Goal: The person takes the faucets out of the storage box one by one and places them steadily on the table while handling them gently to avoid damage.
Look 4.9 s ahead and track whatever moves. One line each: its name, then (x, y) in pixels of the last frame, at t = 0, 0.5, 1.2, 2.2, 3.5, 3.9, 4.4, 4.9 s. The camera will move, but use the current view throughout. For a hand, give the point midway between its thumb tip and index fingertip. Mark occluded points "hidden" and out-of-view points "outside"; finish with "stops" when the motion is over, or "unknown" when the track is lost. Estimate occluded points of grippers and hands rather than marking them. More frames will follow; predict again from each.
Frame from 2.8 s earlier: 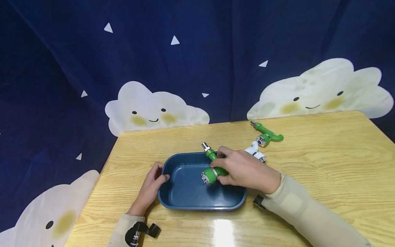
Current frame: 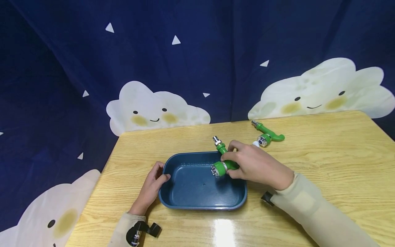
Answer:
green faucet with chrome ends: (226, 163) (228, 160) (231, 158) (235, 156) (239, 154) (240, 153) (241, 152) (243, 150)
right hand: (227, 166) (229, 163) (232, 162) (236, 159) (238, 158) (239, 157) (242, 156) (244, 154)

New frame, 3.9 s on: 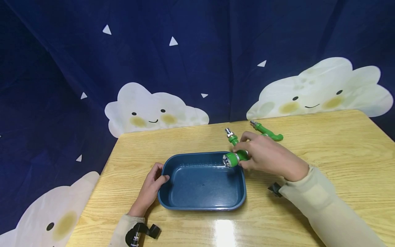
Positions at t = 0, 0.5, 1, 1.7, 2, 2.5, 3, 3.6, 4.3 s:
green faucet with chrome ends: (238, 153) (240, 152) (242, 150) (244, 151) (245, 151) (246, 152) (249, 153) (251, 154) (253, 156)
right hand: (238, 157) (240, 156) (242, 154) (244, 155) (245, 156) (247, 156) (250, 159) (251, 161) (253, 163)

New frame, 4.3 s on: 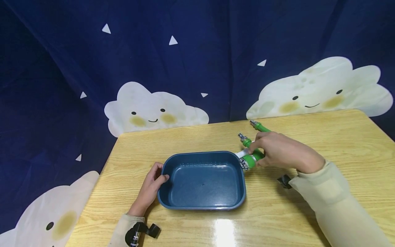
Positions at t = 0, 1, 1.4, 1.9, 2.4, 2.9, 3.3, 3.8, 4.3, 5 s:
green faucet with chrome ends: (252, 155) (254, 160) (255, 162) (254, 164) (253, 166) (252, 168) stops
right hand: (253, 162) (256, 166) (256, 169) (257, 172) (256, 175) stops

